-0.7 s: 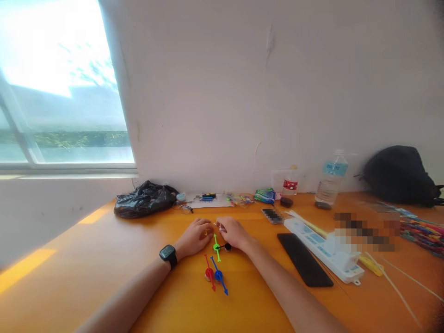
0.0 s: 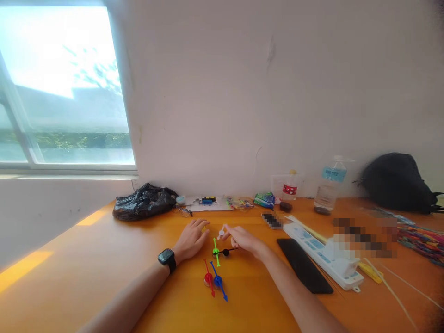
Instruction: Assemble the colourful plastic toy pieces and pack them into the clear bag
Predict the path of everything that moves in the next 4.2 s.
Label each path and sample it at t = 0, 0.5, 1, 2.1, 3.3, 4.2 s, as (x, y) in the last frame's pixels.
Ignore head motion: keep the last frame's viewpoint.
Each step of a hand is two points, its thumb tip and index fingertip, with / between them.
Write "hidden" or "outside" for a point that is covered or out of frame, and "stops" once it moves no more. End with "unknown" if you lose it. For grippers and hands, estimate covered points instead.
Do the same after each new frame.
left hand: (207, 231)/(211, 225) (209, 229)/(210, 222) (204, 220)/(210, 223) (222, 239)/(225, 232) (203, 231)/(210, 229) (203, 231)/(210, 230)
right hand: (227, 220)/(227, 239) (227, 321)/(222, 264) (204, 328)/(185, 299) (217, 252)/(215, 235) (236, 216)/(241, 211) (221, 204)/(218, 201)

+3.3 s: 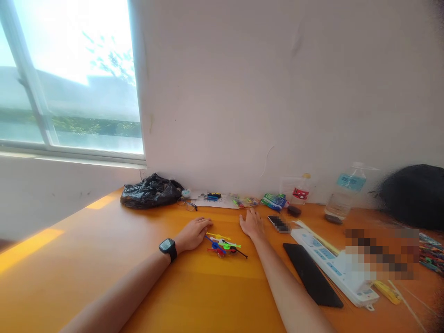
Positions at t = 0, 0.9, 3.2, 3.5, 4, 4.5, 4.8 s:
small clear plastic bag: hidden (235, 198) (205, 225) (203, 223) stops
left hand: (207, 227)/(215, 226) (208, 227)/(215, 227) (210, 223)/(212, 221) (209, 221)/(213, 210) (209, 221)/(209, 208) (213, 232)/(212, 203) (215, 230)/(219, 211)
right hand: (242, 215)/(246, 211) (227, 202)/(224, 198) (205, 242)/(204, 233) (199, 243)/(198, 223) (198, 245)/(191, 224) (207, 245)/(199, 230) (204, 230)/(203, 229)

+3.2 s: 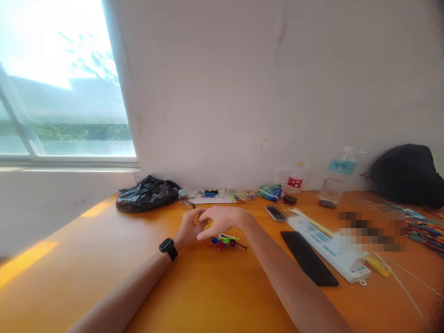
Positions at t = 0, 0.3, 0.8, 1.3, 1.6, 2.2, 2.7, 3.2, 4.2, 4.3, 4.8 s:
yellow plastic spinner arrow: hidden hidden hidden hidden hidden (214, 223) (217, 193) hidden hidden hidden hidden
white plastic spinner arrow: (225, 237) (225, 237) (225, 237) (225, 237) (225, 237) (225, 237) (225, 237) (225, 237) (219, 217) (218, 215) hidden
green plastic spinner arrow: (226, 241) (226, 241) (226, 241) (226, 241) (226, 241) (226, 241) (226, 241) (226, 241) (221, 218) (221, 216) (208, 214)
black plastic spinner arrow: (232, 242) (232, 242) (232, 242) (232, 242) (232, 242) (232, 242) (232, 242) (232, 242) (235, 222) (236, 221) (218, 227)
red plastic spinner arrow: (221, 245) (221, 245) (221, 245) (221, 245) (221, 245) (221, 245) (221, 245) (221, 245) (223, 212) (224, 209) (210, 207)
small clear plastic bag: (203, 222) (201, 220) (200, 221) (202, 216) (201, 218) (199, 213) (200, 212) (198, 213) (203, 217) stops
left hand: (207, 219)/(210, 218) (207, 218)/(210, 207) (206, 218)/(205, 205) (212, 228)/(208, 200) (212, 226)/(216, 207) (203, 218)/(200, 203) (204, 217)/(200, 202) (203, 214)/(199, 202) (208, 222)/(206, 206) (209, 224)/(209, 207) (211, 224)/(209, 210)
right hand: (203, 239)/(202, 229) (197, 240)/(195, 221) (196, 243)/(189, 222) (206, 241)/(197, 228) (201, 227)/(201, 226) (221, 226)/(222, 224) (223, 191)/(222, 195) (219, 223)/(222, 218) unknown

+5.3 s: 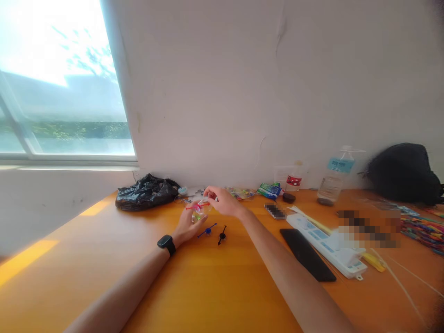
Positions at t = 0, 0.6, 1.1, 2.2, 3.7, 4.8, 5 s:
green plastic spinner arrow: (198, 216) (198, 216) (195, 215) (195, 216) (206, 219) (217, 222) (216, 221)
black plastic spinner arrow: (222, 236) (222, 236) (222, 236) (212, 231) hidden (211, 222) (210, 221)
red plastic spinner arrow: (198, 205) (205, 190) (204, 198) hidden hidden (206, 233) (205, 232)
blue plastic spinner arrow: (208, 230) (208, 230) (208, 230) (209, 227) (208, 204) (207, 227) (207, 226)
small clear plastic bag: (198, 215) (199, 213) (197, 212) (197, 213) (205, 222) (214, 225) (214, 224)
right hand: (209, 200)/(205, 199) (213, 187)/(213, 191) (207, 200)/(206, 198) (219, 232)/(214, 232) (205, 205)/(216, 207) (219, 207)/(215, 201) (218, 206)/(214, 203)

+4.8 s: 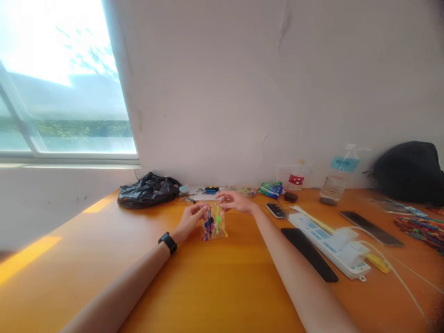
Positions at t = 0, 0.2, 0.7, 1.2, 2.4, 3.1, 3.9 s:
left hand: (208, 207)/(210, 207) (205, 205)/(205, 199) (201, 204)/(204, 201) (204, 207)/(205, 205) (207, 207)/(206, 212) (205, 207)/(206, 206) (207, 210)/(207, 215)
right hand: (220, 206)/(216, 200) (219, 205)/(215, 201) (219, 195)/(214, 201) (215, 204)/(213, 204) (213, 207)/(215, 209) (218, 204)/(218, 203) (213, 212)/(217, 214)

